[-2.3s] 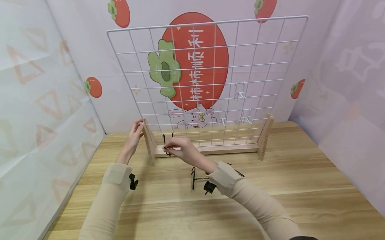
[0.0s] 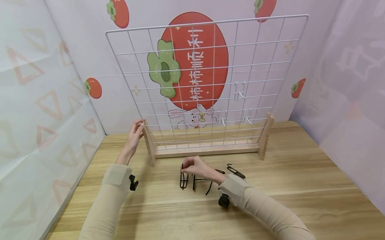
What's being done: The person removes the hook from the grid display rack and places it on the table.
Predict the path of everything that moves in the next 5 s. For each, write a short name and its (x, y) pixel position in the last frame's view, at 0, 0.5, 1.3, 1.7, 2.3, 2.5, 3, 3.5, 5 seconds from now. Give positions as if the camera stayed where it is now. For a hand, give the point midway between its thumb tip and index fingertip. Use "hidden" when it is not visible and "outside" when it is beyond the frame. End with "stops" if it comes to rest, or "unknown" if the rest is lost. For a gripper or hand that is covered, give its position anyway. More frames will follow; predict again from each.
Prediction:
right hand: (182, 171) (183, 169) (190, 161) (197, 156) (218, 139) (225, 132) (241, 117) (251, 103) (241, 96)

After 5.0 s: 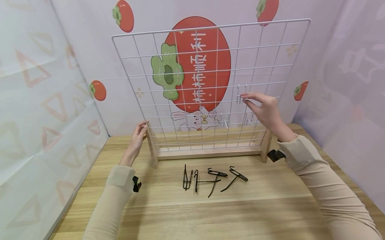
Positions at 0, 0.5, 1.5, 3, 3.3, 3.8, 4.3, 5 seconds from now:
white wire hook: (242, 95) (243, 93) (244, 106) (245, 150) (246, 154) (250, 159) (249, 163) (248, 167)
right hand: (244, 98) (245, 95) (247, 109) (245, 154) (245, 159) (249, 161) (248, 164) (247, 167)

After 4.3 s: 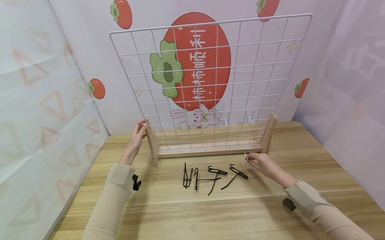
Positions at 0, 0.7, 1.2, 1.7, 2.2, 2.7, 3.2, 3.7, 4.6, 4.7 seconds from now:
white wire hook: (249, 161) (249, 166) (243, 168) stops
right hand: (249, 162) (247, 165) (250, 161) (256, 148) (262, 138) (262, 127) (256, 123) (252, 122) stops

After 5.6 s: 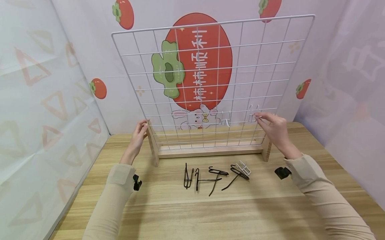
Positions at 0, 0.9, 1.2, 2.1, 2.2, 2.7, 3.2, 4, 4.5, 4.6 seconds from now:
white wire hook: (254, 115) (256, 125) (255, 132) (256, 149) (256, 151) (257, 160) (257, 167) (257, 170) stops
right hand: (257, 117) (260, 125) (258, 134) (260, 153) (260, 155) (260, 162) (259, 167) stops

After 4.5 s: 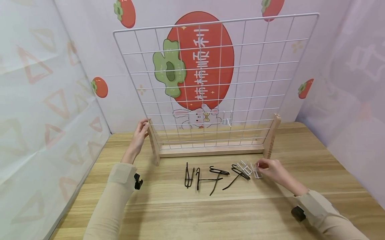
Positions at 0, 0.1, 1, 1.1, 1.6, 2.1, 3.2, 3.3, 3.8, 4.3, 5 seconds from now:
right hand: (258, 169) (258, 168) (259, 149) (257, 147) (247, 136) (238, 130) (227, 127) (227, 127) (227, 127) (226, 124) (227, 119)

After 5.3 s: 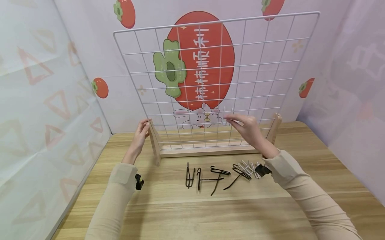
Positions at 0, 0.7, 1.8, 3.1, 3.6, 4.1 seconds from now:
white wire hook: (228, 117) (232, 133) (229, 149) (226, 162) (226, 163) (226, 165)
right hand: (227, 120) (232, 134) (227, 152) (224, 161) stops

